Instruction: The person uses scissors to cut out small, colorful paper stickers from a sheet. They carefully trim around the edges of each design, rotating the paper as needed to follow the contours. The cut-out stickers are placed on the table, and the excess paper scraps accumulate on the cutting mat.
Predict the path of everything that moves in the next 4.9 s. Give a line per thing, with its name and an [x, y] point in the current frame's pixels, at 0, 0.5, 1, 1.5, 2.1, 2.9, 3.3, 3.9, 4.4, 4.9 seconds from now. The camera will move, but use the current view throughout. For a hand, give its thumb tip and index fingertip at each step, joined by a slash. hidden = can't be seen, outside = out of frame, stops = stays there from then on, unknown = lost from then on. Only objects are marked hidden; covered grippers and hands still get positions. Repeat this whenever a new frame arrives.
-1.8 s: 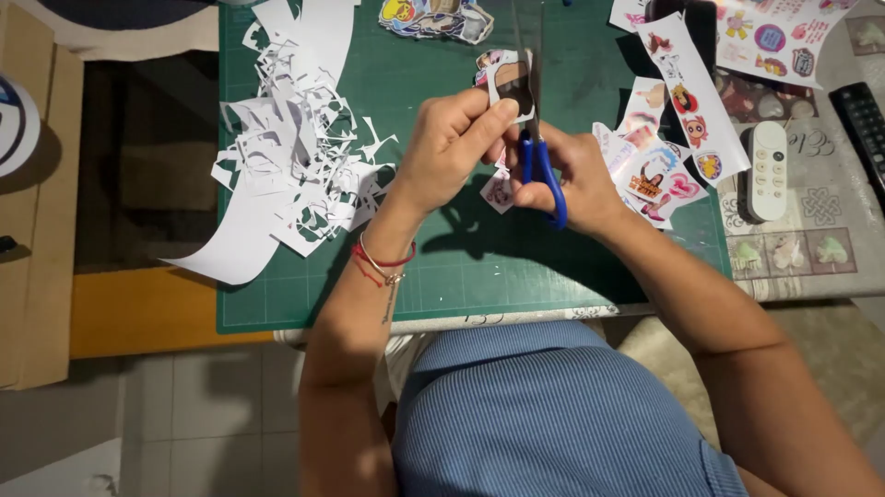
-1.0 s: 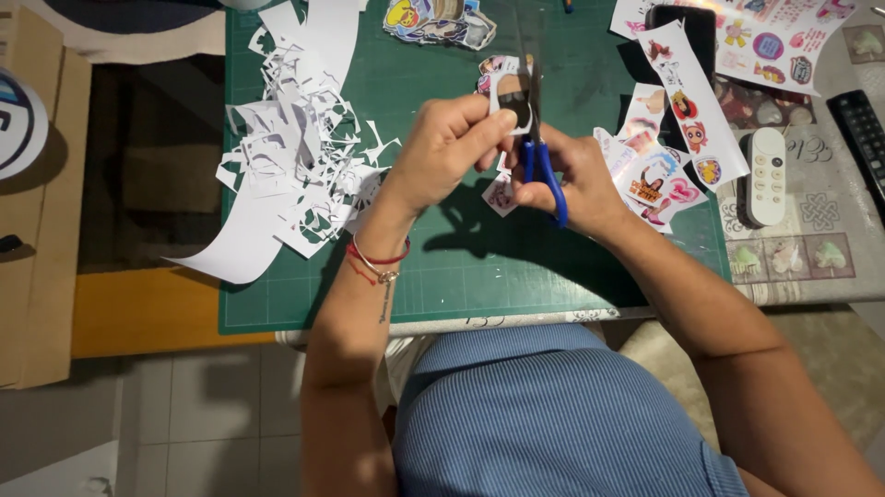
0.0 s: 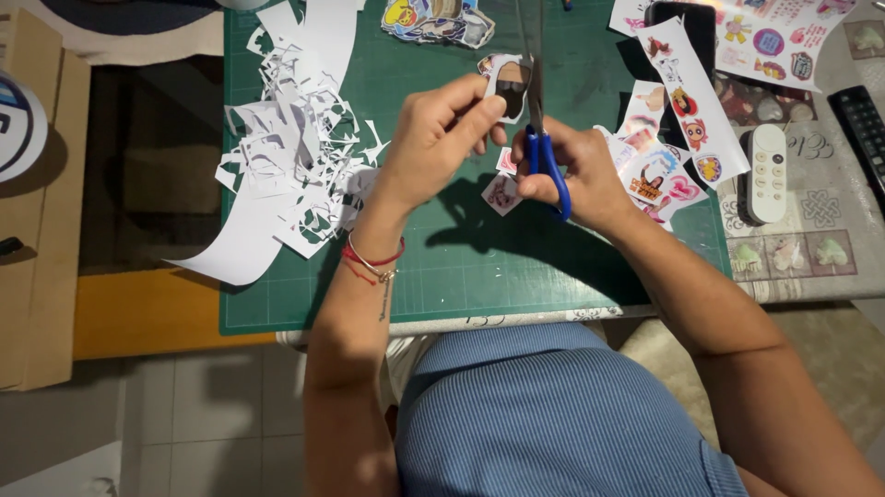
dark brown and tan sticker: [510, 88] [507, 91] [502, 90] [491, 89] [496, 84] stops
left hand: [502, 105]/[495, 128] [491, 93]/[484, 122] [487, 92]/[477, 126] [473, 81]/[481, 106] [493, 98]/[502, 77] [485, 88]/[487, 118] [489, 91]/[486, 124] stops

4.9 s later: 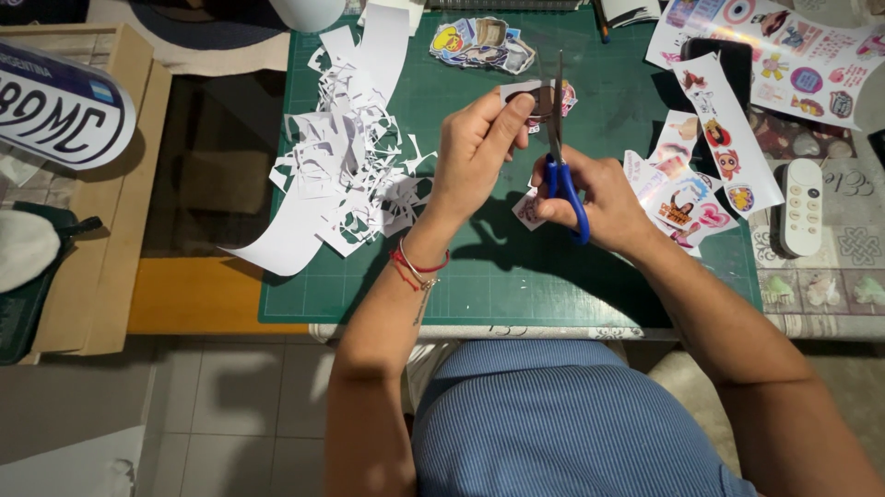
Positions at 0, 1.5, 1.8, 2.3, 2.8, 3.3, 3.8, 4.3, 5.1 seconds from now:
left hand: [527, 107]/[522, 143] [525, 105]/[520, 143] [523, 104]/[522, 145] [528, 107]/[522, 145] [530, 110]/[523, 147] [529, 108]/[514, 144] [522, 107]/[519, 140] [516, 105]/[503, 145] [542, 119]/[539, 153]
right hand: [534, 206]/[538, 186] [533, 207]/[538, 186] [534, 207]/[537, 187] [540, 211]/[534, 180] [540, 212]/[534, 184] [537, 212]/[532, 184] [535, 215]/[531, 185] [543, 230]/[530, 188] [552, 215]/[534, 172]

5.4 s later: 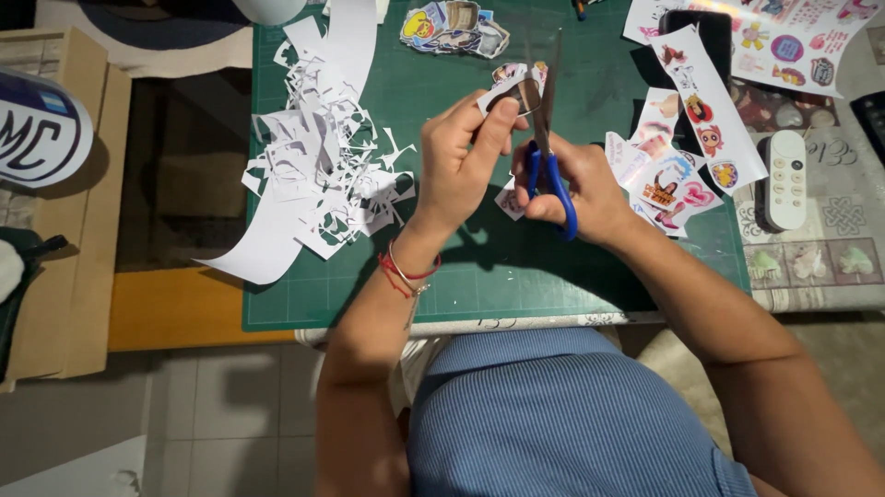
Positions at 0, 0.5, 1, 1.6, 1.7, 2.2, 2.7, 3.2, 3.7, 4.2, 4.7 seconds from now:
dark brown and tan sticker: [512, 98] [503, 96] [516, 101] [524, 103] [522, 103] [502, 105] [487, 112] [499, 99] [488, 81] [504, 99] [510, 105]
left hand: [508, 107]/[507, 148] [500, 104]/[503, 143] [511, 111]/[510, 155] [508, 108]/[528, 137] [510, 107]/[527, 138] [502, 102]/[506, 144] [489, 111]/[485, 151] [526, 127]/[502, 143] [487, 97]/[487, 132] [503, 110]/[482, 144] [507, 115]/[492, 145]
right hand: [529, 208]/[511, 158] [525, 208]/[526, 179] [537, 208]/[522, 175] [519, 214]/[519, 173] [518, 216]/[519, 176] [524, 214]/[525, 181] [522, 216]/[530, 188] [520, 204]/[527, 184] [514, 211]/[521, 185] [520, 223]/[503, 170] [523, 217]/[504, 176]

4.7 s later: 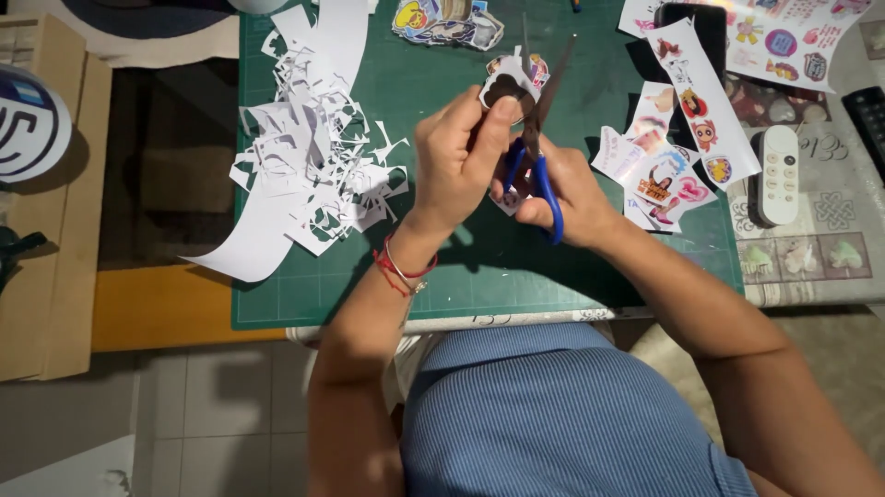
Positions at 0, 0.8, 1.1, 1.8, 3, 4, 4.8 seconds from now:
dark brown and tan sticker: [507, 97] [495, 91] [492, 88] [495, 85] [497, 83] [501, 83] [502, 90]
left hand: [504, 108]/[488, 139] [494, 98]/[478, 134] [492, 97]/[469, 137] [494, 97]/[485, 133] [493, 95]/[483, 123] [495, 93]/[496, 132] [497, 99]/[477, 133]
right hand: [520, 212]/[499, 170] [513, 211]/[514, 179] [519, 210]/[519, 183] [514, 202]/[513, 175] [506, 198]/[504, 172] [501, 197]/[502, 158] [517, 214]/[498, 161]

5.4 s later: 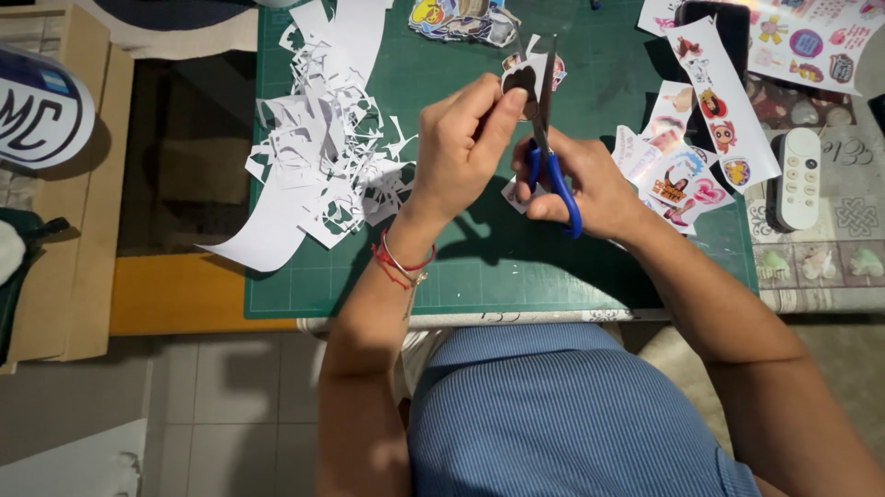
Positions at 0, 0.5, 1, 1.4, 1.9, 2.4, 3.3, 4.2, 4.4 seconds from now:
blue-handled scissors: [541, 142] [538, 143] [545, 139] [548, 142] [546, 141] [540, 142] [551, 137] stops
dark brown and tan sticker: [520, 90] [515, 91] [525, 96] [532, 97] [527, 96] [513, 99] [530, 113] [536, 101] [534, 102]
left hand: [516, 97]/[491, 131] [514, 98]/[494, 133] [523, 100]/[497, 142] [526, 104]/[512, 140] [523, 100]/[502, 137] [510, 96]/[476, 136] [528, 110]/[503, 153] [521, 94]/[533, 98] [517, 92]/[531, 97]
right hand: [529, 210]/[522, 170] [523, 211]/[528, 178] [527, 210]/[526, 173] [532, 209]/[529, 179] [529, 207]/[532, 179] [527, 205]/[535, 182] [520, 201]/[527, 171] [519, 190]/[523, 158] [516, 191]/[520, 158]

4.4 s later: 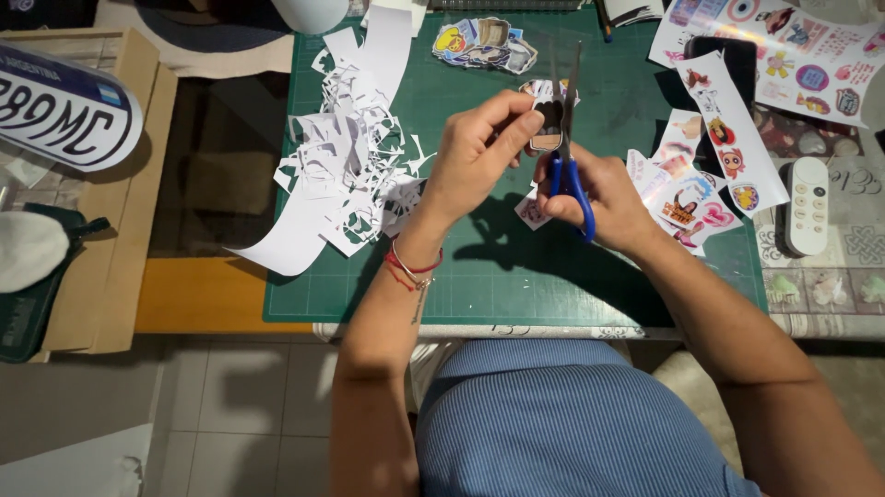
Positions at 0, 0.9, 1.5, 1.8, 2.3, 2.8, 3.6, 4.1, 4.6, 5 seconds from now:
dark brown and tan sticker: [548, 124] [534, 115] [540, 117] [542, 115] [536, 114] [534, 119] [539, 124] [525, 124] [528, 122] [526, 104]
left hand: [532, 115]/[545, 120] [525, 110]/[534, 113] [537, 122]/[539, 104] [535, 118]/[543, 105] [526, 111]/[533, 110] [525, 107]/[525, 119] [533, 114]/[530, 124] [521, 115]/[519, 126] [531, 122]/[530, 131] [527, 116]/[538, 114]
right hand: [529, 207]/[532, 176] [533, 209]/[536, 187] [538, 203]/[538, 181] [538, 202]/[538, 180] [533, 205]/[537, 185] [537, 218]/[532, 184] [546, 212]/[538, 186] [538, 216]/[543, 195] [539, 209]/[541, 191] [538, 205]/[541, 185]

